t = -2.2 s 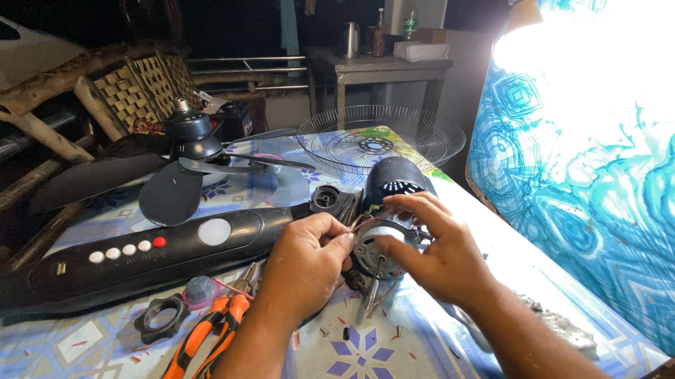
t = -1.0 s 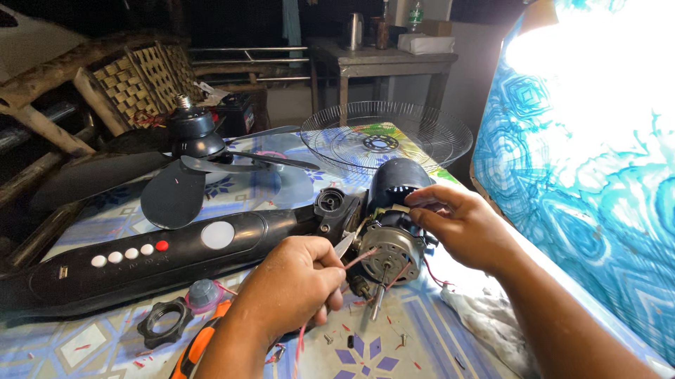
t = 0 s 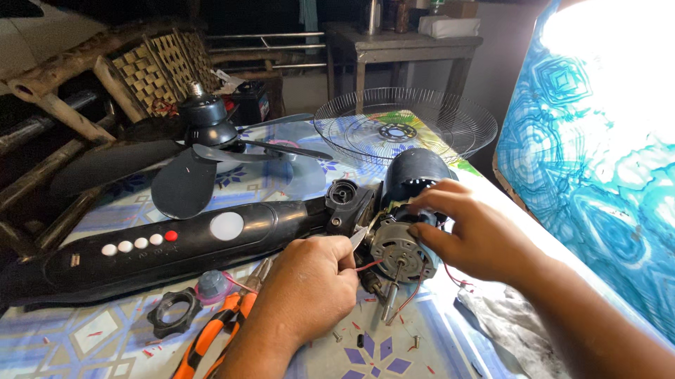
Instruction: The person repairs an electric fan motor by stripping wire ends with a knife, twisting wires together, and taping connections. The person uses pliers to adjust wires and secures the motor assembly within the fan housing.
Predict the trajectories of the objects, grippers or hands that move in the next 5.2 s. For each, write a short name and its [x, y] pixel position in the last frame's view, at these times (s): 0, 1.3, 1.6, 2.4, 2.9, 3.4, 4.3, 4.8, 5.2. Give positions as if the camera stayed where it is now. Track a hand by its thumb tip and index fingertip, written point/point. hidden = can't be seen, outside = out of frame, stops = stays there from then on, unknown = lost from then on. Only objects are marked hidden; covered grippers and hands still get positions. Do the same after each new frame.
knife with yellow-brown handle: [356, 239] [329, 267] [332, 264] [332, 261] [330, 262] hidden hidden hidden hidden
left hand: [354, 267]/[352, 271] [372, 281]/[363, 290] [376, 278]/[366, 285] [375, 284]/[367, 275] [384, 274]/[373, 270] [368, 241]/[356, 232] [384, 211]/[382, 205] [382, 219]/[378, 209] [401, 211]/[388, 203]
right hand: [409, 230]/[404, 207] [405, 224]/[388, 217] [405, 228]/[389, 217] [384, 210]/[386, 212] [384, 198]/[399, 198] [387, 197]/[387, 197] [404, 208]/[389, 195] [392, 213]/[384, 205] [396, 210]/[392, 199]

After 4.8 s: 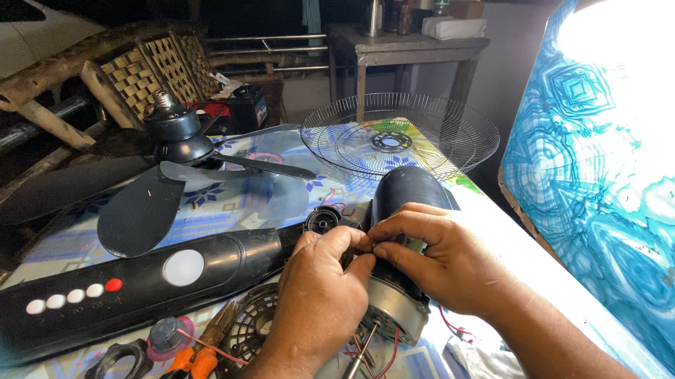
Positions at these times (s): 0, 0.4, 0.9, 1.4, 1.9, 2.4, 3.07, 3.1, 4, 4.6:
red motor wire: hidden hidden [372, 247] [373, 247] [375, 247] [376, 247] hidden hidden [389, 255] [389, 250]
left hand: [371, 258]/[367, 244] [390, 252]/[377, 240] [360, 242]/[358, 246] [373, 256]/[376, 227] [382, 258]/[382, 246] [376, 250]/[379, 243] [380, 254]/[380, 246] [379, 252]/[379, 246] [379, 256]/[381, 248] [384, 259]/[381, 246]
right hand: [381, 252]/[374, 241] [385, 250]/[381, 236] [388, 249]/[384, 237] [401, 248]/[393, 240] [403, 250]/[401, 243] [432, 272]/[416, 256] [406, 256]/[407, 254] [403, 258]/[403, 254] [399, 263]/[385, 221] [399, 258]/[392, 242]

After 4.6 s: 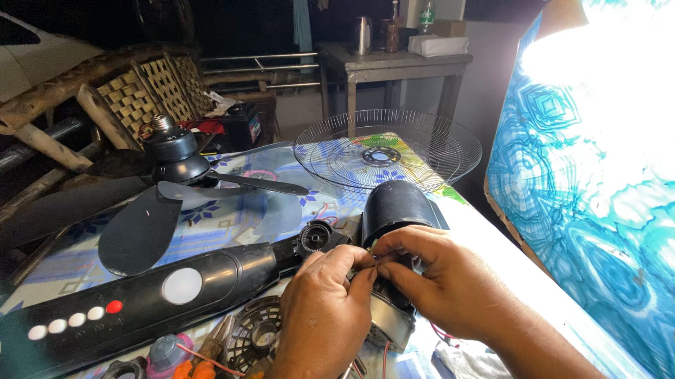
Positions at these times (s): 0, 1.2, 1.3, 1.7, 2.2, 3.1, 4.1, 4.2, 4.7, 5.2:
electric fan motor: [390, 308] [388, 313] [389, 315] [391, 310] [391, 310] [390, 292] [389, 285] [388, 285] [389, 290] [398, 300]
red motor wire: [377, 264] [377, 268] [377, 268] [389, 271] [389, 269] hidden [391, 271] [390, 270] [379, 266] [397, 277]
left hand: [372, 272]/[369, 260] [374, 272]/[369, 265] [373, 272]/[370, 268] [371, 269]/[370, 266] [374, 268]/[374, 263] [399, 291]/[380, 265] [398, 288]/[376, 267] [398, 288]/[374, 265] [400, 290]/[376, 262] [383, 274]/[378, 266]
right hand: [386, 272]/[379, 256] [384, 277]/[382, 261] [386, 277]/[382, 259] [393, 272]/[380, 235] [389, 273]/[378, 255] [383, 262]/[392, 268] [409, 265]/[395, 244] [407, 281]/[384, 252] [394, 274]/[383, 265] [395, 261]/[389, 261]

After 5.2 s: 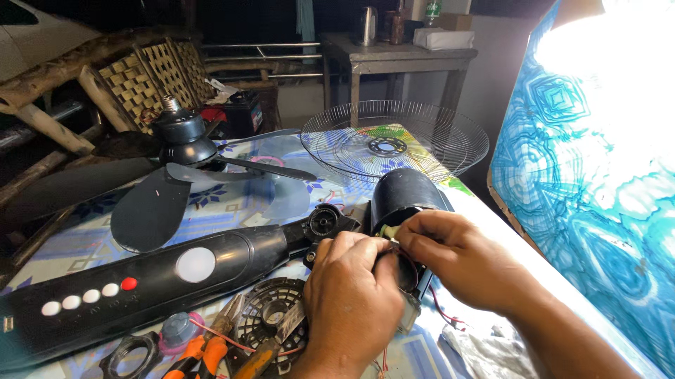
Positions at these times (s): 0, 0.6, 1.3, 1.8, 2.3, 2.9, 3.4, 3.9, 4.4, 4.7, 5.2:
electric fan motor: [407, 282] [403, 294] [405, 292] [400, 291] [392, 293] [400, 298] [396, 296] [393, 292] [396, 294] [405, 290] [393, 291]
red motor wire: [407, 260] [412, 267] [395, 249] [392, 253] hidden hidden hidden hidden hidden hidden [385, 254]
left hand: [393, 255]/[388, 248] [384, 252]/[387, 249] [392, 258]/[386, 248] [386, 260]/[379, 252] [381, 246]/[382, 245] [379, 254]/[376, 247] [379, 250]/[378, 245] [383, 249]/[380, 248] [380, 253]/[374, 255] [387, 253]/[385, 256] [373, 253]/[376, 248]
right hand: [405, 244]/[398, 245] [410, 261]/[399, 248] [400, 245]/[397, 252] [397, 246]/[390, 250] [396, 254]/[384, 248] [385, 246]/[386, 246] [391, 245]/[388, 252] [389, 248]/[380, 242] [388, 246]/[383, 245] [392, 232]/[388, 235] [399, 249]/[391, 246]

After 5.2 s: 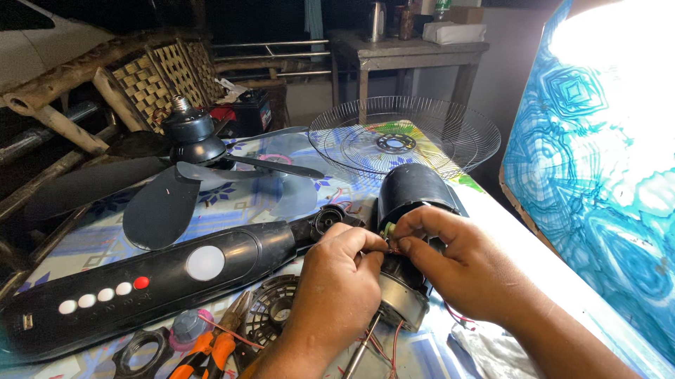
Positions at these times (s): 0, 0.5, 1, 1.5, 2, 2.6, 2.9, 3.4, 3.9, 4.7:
left hand: [381, 251]/[384, 247] [370, 249]/[373, 232] [389, 261]/[385, 264] [390, 260]/[386, 260] [394, 256]/[395, 248] [389, 251]/[386, 248] [389, 245]/[384, 246] [389, 248]/[388, 246] [386, 250]/[385, 251] [390, 256]/[389, 252]
right hand: [406, 247]/[398, 244] [393, 258]/[387, 240] [400, 247]/[397, 248] [405, 263]/[404, 250] [404, 258]/[399, 243] [406, 254]/[396, 249] [406, 253]/[399, 249] [402, 250]/[397, 244] [398, 257]/[393, 239] [405, 252]/[399, 243]

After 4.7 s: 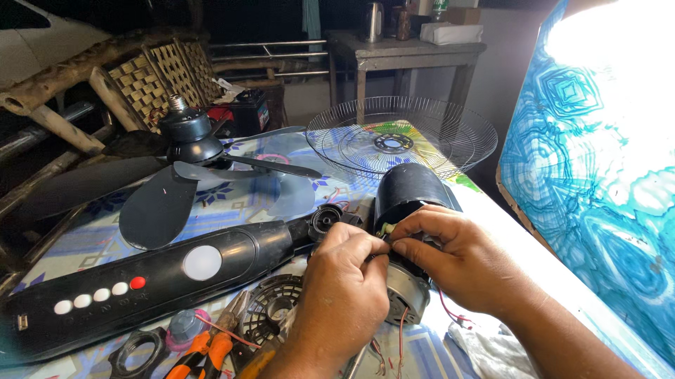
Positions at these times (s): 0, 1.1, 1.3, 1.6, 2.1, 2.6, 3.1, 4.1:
electric fan motor: [405, 286] [397, 281] [396, 283] [397, 282] [400, 280] [402, 274] stops
red motor wire: hidden [406, 250] [406, 253] [407, 250] [414, 255] [428, 251] [428, 251] [390, 236]
left hand: [386, 254]/[385, 250] [379, 253]/[378, 247] [380, 251]/[377, 246] [381, 249]/[380, 242] [374, 251]/[375, 244] [370, 268]/[374, 237] [356, 252]/[361, 231] [367, 250]/[366, 230]
right hand: [402, 250]/[395, 241] [410, 241]/[396, 212] [419, 242]/[397, 218] [412, 243]/[393, 224] [428, 245]/[409, 213] [427, 313]/[418, 234] [431, 287]/[427, 232] [394, 230]/[420, 212]

